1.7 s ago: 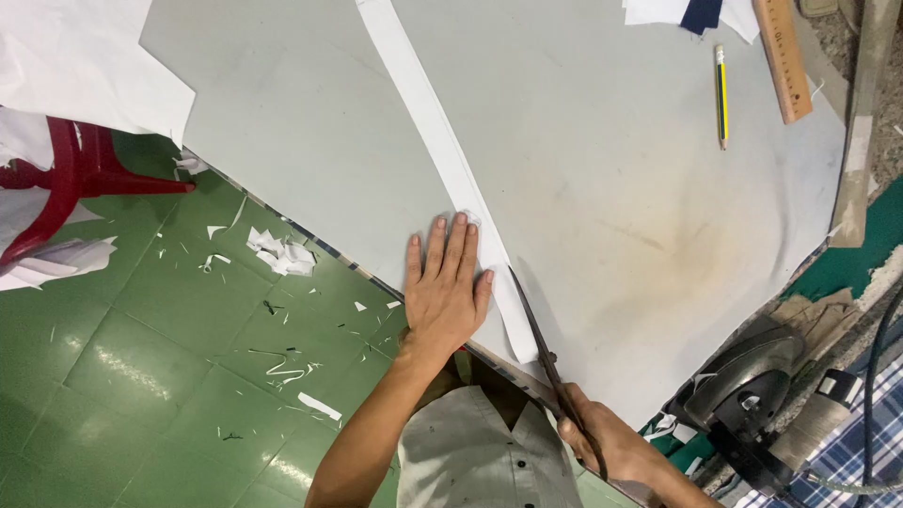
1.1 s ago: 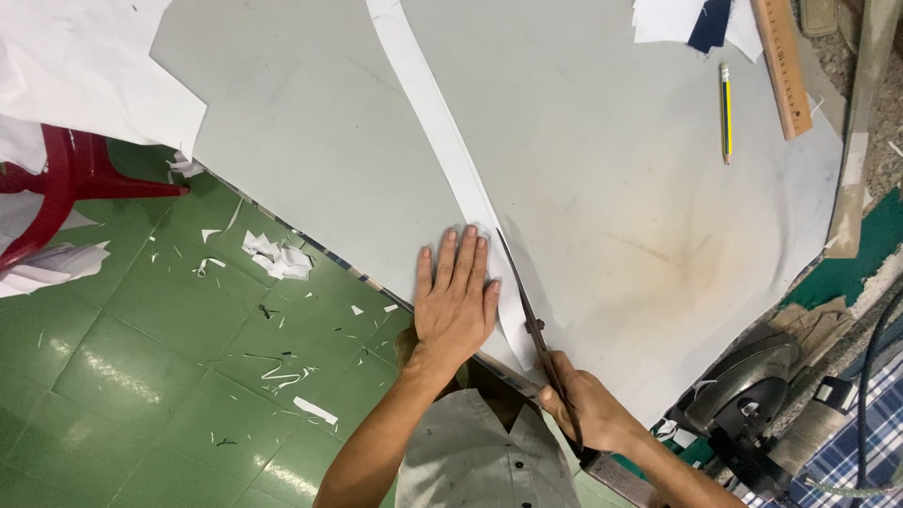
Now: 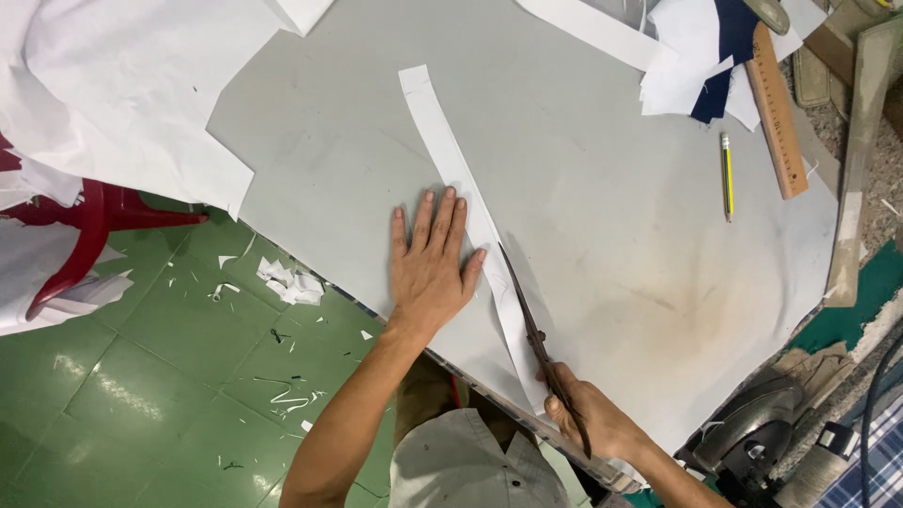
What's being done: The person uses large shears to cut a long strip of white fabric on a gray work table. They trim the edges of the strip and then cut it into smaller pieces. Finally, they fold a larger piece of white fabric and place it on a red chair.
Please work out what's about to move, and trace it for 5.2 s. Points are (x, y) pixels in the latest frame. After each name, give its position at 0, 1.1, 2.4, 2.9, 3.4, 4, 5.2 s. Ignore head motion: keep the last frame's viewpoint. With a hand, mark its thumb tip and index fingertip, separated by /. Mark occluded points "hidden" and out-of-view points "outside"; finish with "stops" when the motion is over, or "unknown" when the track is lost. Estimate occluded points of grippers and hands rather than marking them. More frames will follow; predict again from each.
large metal shears: (536, 339) (517, 289) (507, 266) (507, 248) (514, 251) (490, 210) (546, 171)
long white fabric strip: (484, 237) (482, 229) (476, 230) (475, 206) (476, 203) (465, 200) (484, 232)
left hand: (482, 249)/(459, 199) (480, 242)/(461, 198) (440, 152)/(421, 100) (445, 149)/(424, 101) (444, 147)/(426, 102) (440, 147)/(427, 102) (454, 165)/(427, 114)
right hand: (543, 393)/(538, 383) (517, 338)/(521, 335) (515, 314)/(511, 317) (510, 292)/(512, 300) (520, 295)/(522, 297) (487, 254)/(498, 261) (523, 216)/(529, 231)

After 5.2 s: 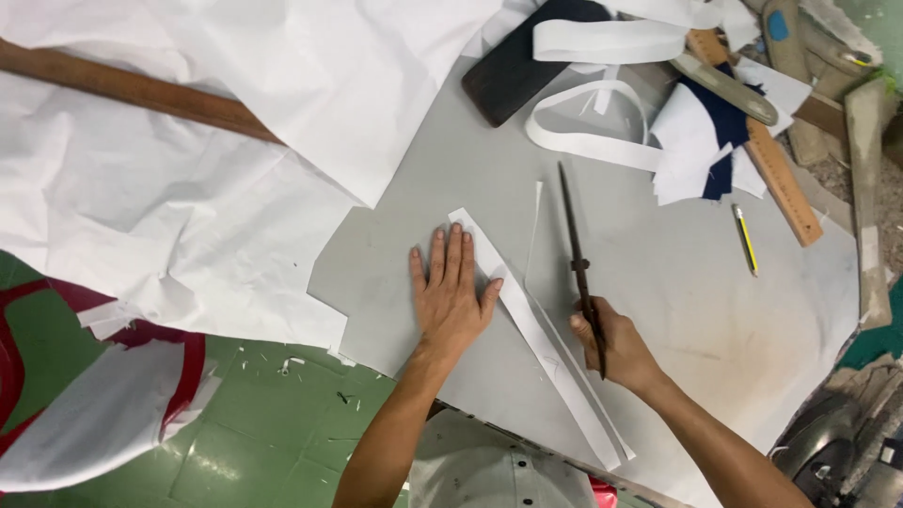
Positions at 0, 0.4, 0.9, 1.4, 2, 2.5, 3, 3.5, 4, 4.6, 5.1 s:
large metal shears: (580, 265) (667, 357) (702, 441) (587, 438) (547, 408) (537, 386) (619, 395) (743, 507) (712, 440) (660, 455) (573, 470)
long white fabric strip: (539, 339) (484, 317) (479, 330) (476, 311) (459, 277) (463, 272) (452, 296) outside outside (557, 411) (574, 427)
left hand: (498, 278)/(465, 235) (452, 253)/(420, 208) (568, 474)/(574, 456) (476, 327)/(464, 289) (485, 324)/(470, 282) (483, 324)/(467, 282) (498, 402)/(514, 373) (584, 496)/(577, 477) outside/(558, 486) (571, 396)/(587, 372) (592, 401)/(607, 373)
right hand: (570, 316)/(574, 315) (637, 414)/(638, 396) (652, 498)/(667, 470) (602, 499)/(604, 482) (568, 457)/(556, 456) (552, 435)/(544, 432) (587, 455)/(600, 429) outside (582, 478)/(633, 454) outside/(595, 456) outside/(542, 466)

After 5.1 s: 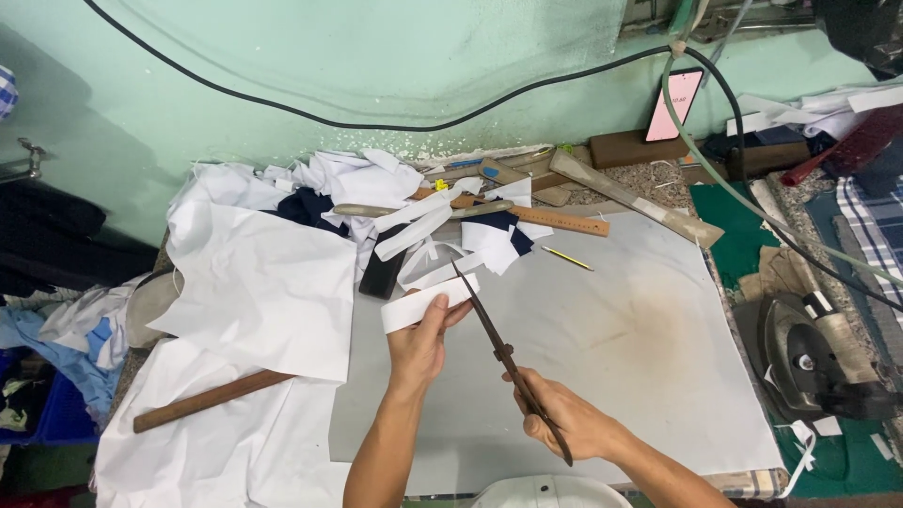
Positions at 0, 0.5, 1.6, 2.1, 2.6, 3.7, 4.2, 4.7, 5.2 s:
right hand: (517, 409)/(506, 376) (514, 412)/(508, 389) (491, 411)/(492, 359) (491, 403)/(498, 374) (491, 404)/(498, 373) (496, 400)/(503, 375) (498, 402)/(505, 377) (502, 397)/(509, 375) (507, 397)/(514, 378)

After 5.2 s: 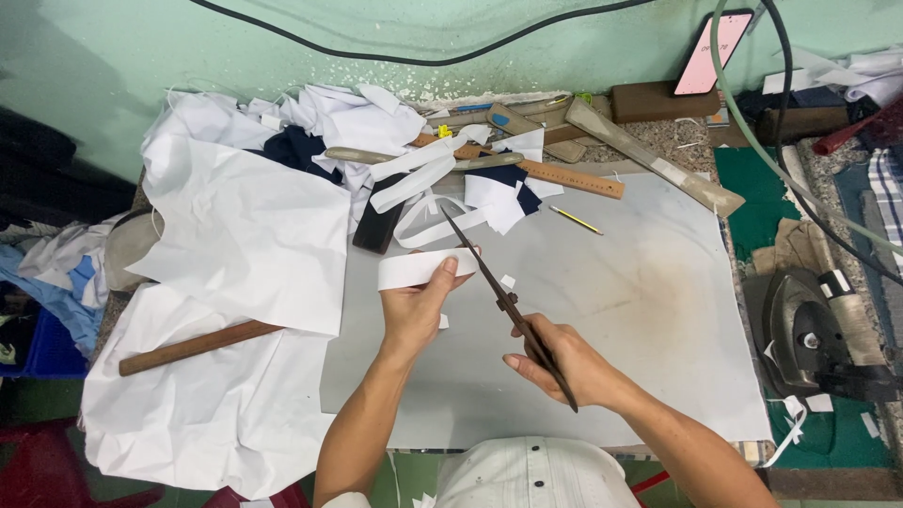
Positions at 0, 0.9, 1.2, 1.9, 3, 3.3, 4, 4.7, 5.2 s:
large metal shears: (508, 302) (510, 307) (512, 308) (513, 311) (514, 318) (513, 318) (515, 323) (513, 325) (526, 289)
long white fabric strip: (425, 268) (420, 269) (420, 270) (421, 269) (416, 270) (416, 269) (415, 269) (413, 269) (439, 247)
left hand: (452, 262)/(453, 248) (452, 265)/(456, 259) (452, 270)/(454, 268) (452, 272)/(451, 271) (449, 280)/(446, 282) (449, 279)/(445, 280) (448, 286)/(447, 282) (445, 287)/(447, 281) (465, 258)/(468, 256)
right hand: (508, 362)/(516, 343) (515, 363)/(524, 346) (517, 365)/(525, 346) (521, 364)/(527, 344) (525, 367)/(524, 348) (525, 365)/(530, 351) (528, 369)/(533, 357) (527, 369)/(533, 356) (529, 352)/(537, 329)

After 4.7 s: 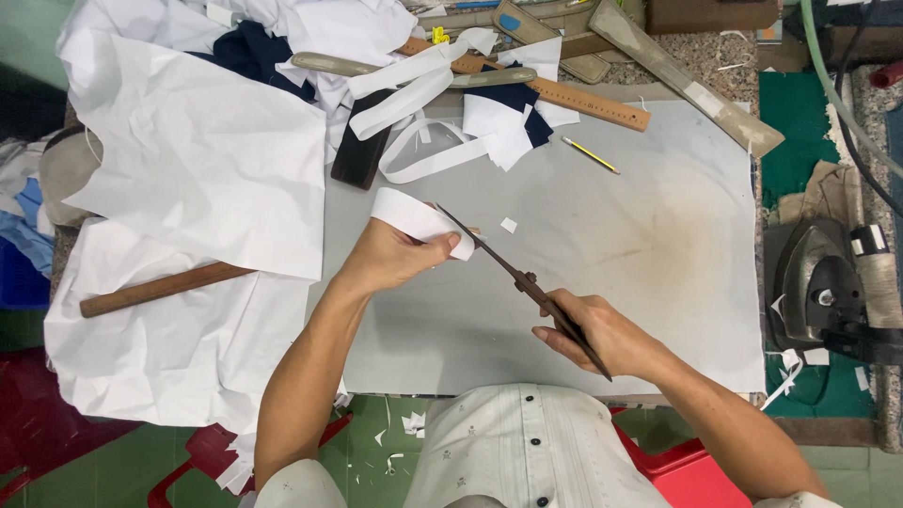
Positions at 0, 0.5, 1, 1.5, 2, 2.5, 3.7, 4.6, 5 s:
large metal shears: (526, 284) (544, 245) (570, 213) (582, 265) (558, 227) (569, 309) (564, 264) (567, 353) (565, 352)
long white fabric strip: (418, 219) (449, 192) (484, 242) (457, 284) (551, 314) (530, 320) (562, 333) (517, 332) (514, 331)
left hand: (454, 242)/(457, 234) (479, 208)/(483, 204) (460, 207)/(472, 197) (445, 224)/(450, 224) (574, 329)/(530, 297) (524, 321)/(523, 317) (547, 320)/(548, 316) (487, 321)/(494, 322) (486, 321)/(493, 324)
right hand: (537, 333)/(545, 319) (542, 315)/(551, 289) (529, 278)/(549, 255) (573, 321)/(587, 301) (565, 297)/(564, 267) (597, 367)/(572, 327) (584, 337)/(557, 292) (602, 416)/(580, 379) (593, 411)/(579, 378)

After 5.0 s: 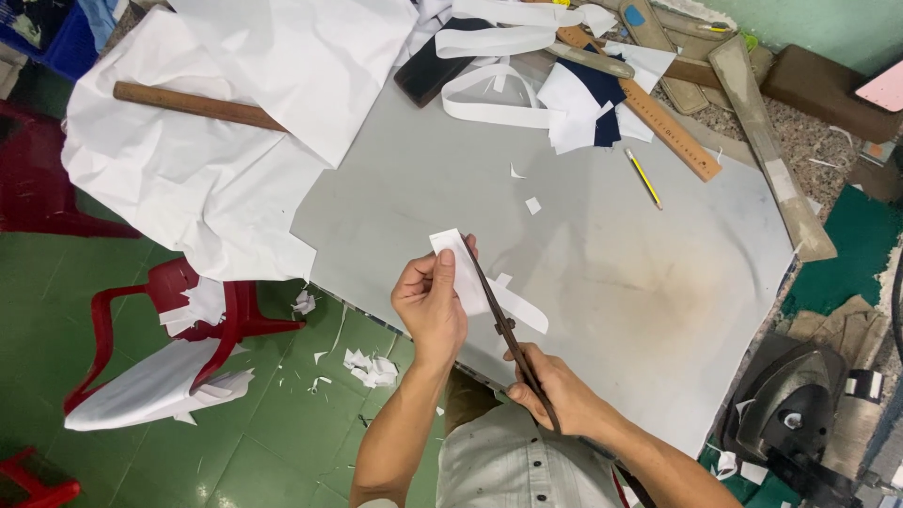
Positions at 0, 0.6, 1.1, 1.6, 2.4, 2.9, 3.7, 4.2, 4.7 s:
long white fabric strip: (466, 277) (467, 279) (466, 278) (477, 282) (473, 279) (474, 281) (477, 280) (483, 285) (482, 287)
left hand: (444, 255)/(450, 261) (446, 256)/(452, 264) (446, 257)/(452, 261) (457, 267)/(464, 270) (453, 265)/(462, 265) (454, 266)/(461, 265) (460, 266)/(465, 268) (465, 274)/(470, 276) (464, 273)/(470, 278)

